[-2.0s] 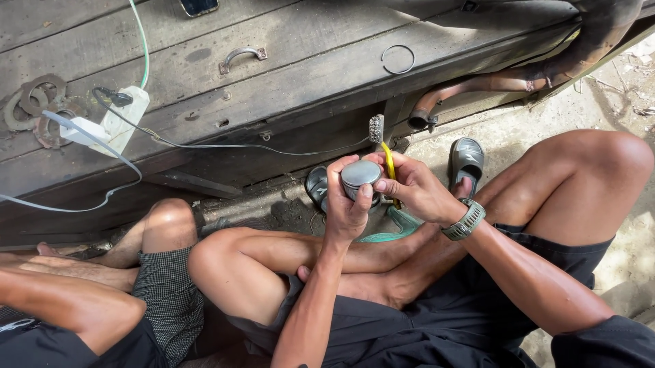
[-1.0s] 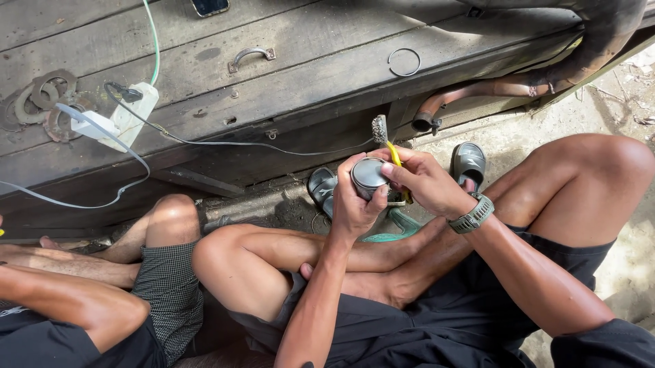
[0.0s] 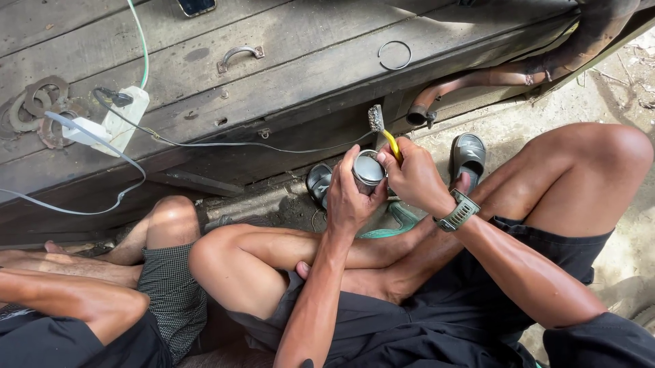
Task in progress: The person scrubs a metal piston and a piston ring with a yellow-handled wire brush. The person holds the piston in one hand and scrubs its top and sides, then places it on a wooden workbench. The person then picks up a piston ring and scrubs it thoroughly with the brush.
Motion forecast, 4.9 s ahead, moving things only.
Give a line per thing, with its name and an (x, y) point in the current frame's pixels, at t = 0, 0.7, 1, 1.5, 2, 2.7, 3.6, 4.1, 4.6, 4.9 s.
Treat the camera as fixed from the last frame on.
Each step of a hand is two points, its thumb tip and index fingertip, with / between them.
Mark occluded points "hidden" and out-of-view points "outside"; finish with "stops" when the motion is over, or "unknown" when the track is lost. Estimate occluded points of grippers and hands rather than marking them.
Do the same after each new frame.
silver metal piston: (368, 172) (356, 173) (342, 166) (316, 135) (307, 69) (308, 62) (302, 66) stops
yellow-handled wire brush: (392, 142) (394, 139) (382, 152) (406, 129) (413, 128) (405, 130) (356, 176) (359, 172) (385, 153) (373, 156)
thin metal piston ring: (369, 167) (368, 146) (358, 149) (385, 120) (389, 112) (383, 117) (331, 171) (331, 167) (334, 168) (336, 162)
left hand: (388, 180)/(357, 148) (377, 182)/(355, 152) (363, 174)/(343, 147) (344, 142)/(305, 111) (332, 82)/(293, 51) (329, 73)/(285, 44) (317, 164)/(324, 147) (314, 165)/(332, 144) (322, 173)/(325, 141) (329, 175)/(322, 140)
right hand: (381, 157)/(384, 160) (384, 149)/(386, 150) (370, 158)/(374, 157) (388, 137)/(387, 136) (394, 131)/(394, 126) (390, 134)/(389, 129) (346, 181)/(342, 179) (349, 181)/(343, 166) (385, 157)/(382, 148) (379, 165)/(376, 152)

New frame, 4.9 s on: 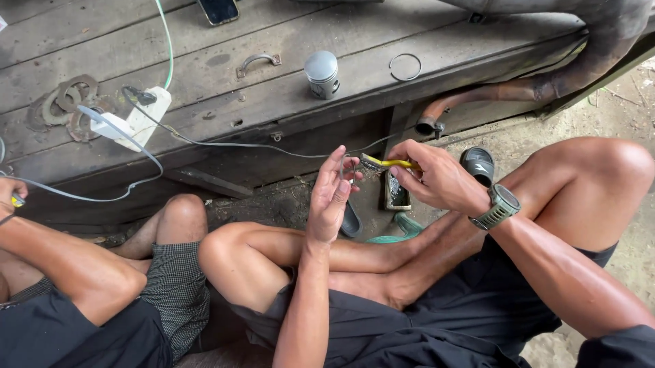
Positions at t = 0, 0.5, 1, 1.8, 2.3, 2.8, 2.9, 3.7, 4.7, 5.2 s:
yellow-handled wire brush: (390, 164) (384, 172) (381, 180) (376, 185) (378, 180) (377, 175) (377, 183) (375, 185) (387, 178) outside
thin metal piston ring: (352, 169) (357, 173) (362, 176) (363, 177) (363, 177) (364, 176) (365, 178) (363, 178) (375, 176) outside
left hand: (346, 182)/(339, 147) (370, 195)/(333, 145) (374, 199)/(328, 145) (377, 200)/(325, 144) (379, 200)/(325, 144) (380, 200)/(324, 144) (381, 201)/(325, 145) (380, 200)/(324, 146) (392, 196)/(333, 141) outside
right hand: (396, 172)/(393, 159) (392, 178)/(388, 167) (388, 187)/(386, 178) (389, 188)/(392, 191) (387, 185)/(392, 186) (388, 184)/(393, 185) (389, 188)/(394, 190) (387, 188)/(394, 191) (398, 182)/(405, 187) outside

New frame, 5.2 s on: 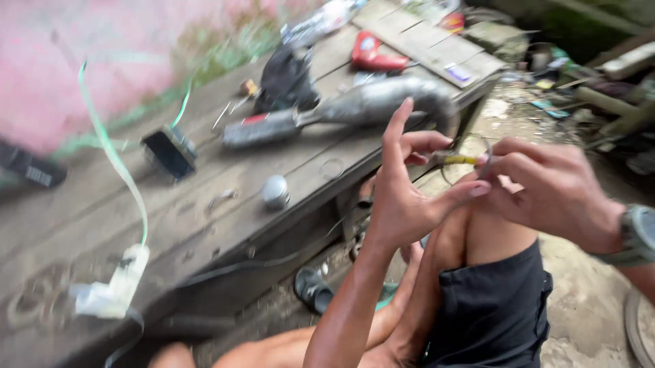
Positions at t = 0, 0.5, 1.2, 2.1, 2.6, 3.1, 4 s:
yellow-handled wire brush: (475, 159) outside outside outside outside outside (631, 259)
thin metal piston ring: (467, 162) outside outside outside outside outside (639, 251)
left hand: (477, 197)/(401, 109) outside/(640, 125) outside outside outside outside (639, 271)/(622, 205)
right hand: (483, 177)/(483, 170) outside outside outside outside outside (633, 276)/(648, 272)

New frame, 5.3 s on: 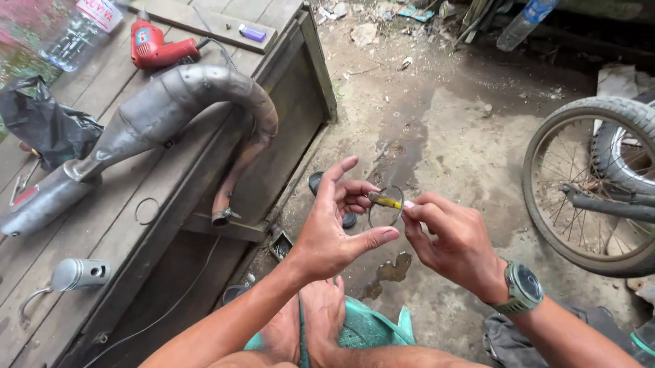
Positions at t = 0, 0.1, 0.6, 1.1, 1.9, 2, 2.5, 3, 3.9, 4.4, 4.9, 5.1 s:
yellow-handled wire brush: (396, 204) (397, 217) (397, 218) (385, 192) (329, 167) (336, 168) (371, 275) (329, 273) (343, 260) (348, 273) (345, 272) (345, 262)
thin metal piston ring: (386, 208) (391, 212) (385, 218) (370, 200) (290, 191) (297, 192) (355, 287) (314, 281) (331, 264) (342, 272) (335, 277) (333, 277)
left hand: (391, 238)/(356, 161) (394, 240)/(361, 162) (387, 246)/(359, 171) (375, 235)/(337, 152) (309, 241)/(211, 105) (316, 244)/(193, 82) (377, 337)/(275, 231) (337, 312)/(259, 264) (352, 289)/(288, 250) (357, 301)/(293, 255) (348, 304)/(289, 258) (346, 303)/(287, 258)
right hand: (406, 222)/(408, 218) (406, 228)/(409, 226) (409, 235)/(407, 229) (396, 208)/(396, 204) (346, 189)/(353, 186) (352, 192)/(365, 192) (388, 290)/(395, 290) (349, 280)/(345, 278) (353, 267)/(347, 264) (358, 281)/(362, 277) (356, 277)/(357, 277) (356, 272)/(352, 272)

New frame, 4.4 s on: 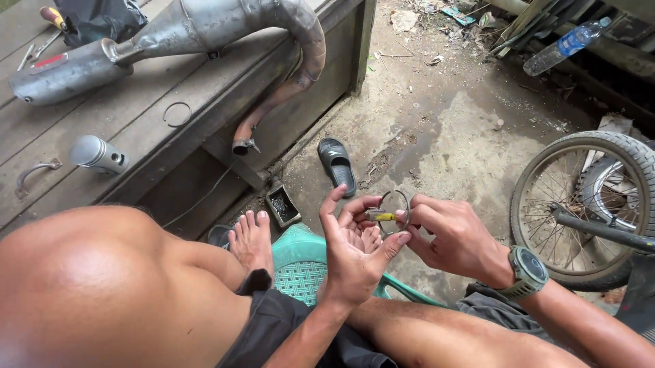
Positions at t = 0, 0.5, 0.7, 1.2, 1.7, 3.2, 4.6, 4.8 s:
thin metal piston ring: (394, 213) (386, 216) (383, 215) (381, 216) (383, 214) (382, 222) (385, 222) (380, 216)

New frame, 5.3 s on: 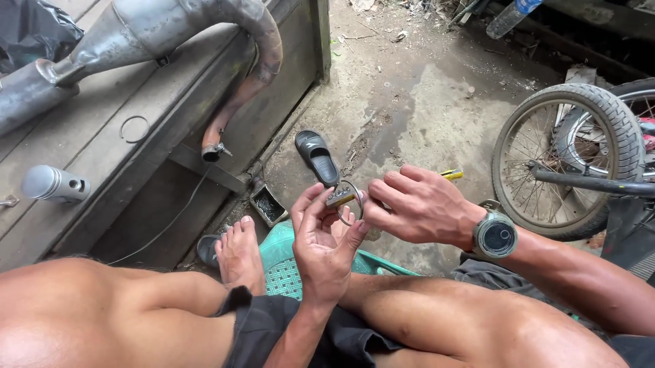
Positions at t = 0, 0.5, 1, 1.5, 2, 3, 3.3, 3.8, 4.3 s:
yellow-handled wire brush: (360, 193) (355, 193) (352, 194) (353, 197) (350, 203) (356, 195) (355, 194) (353, 202) (351, 205)

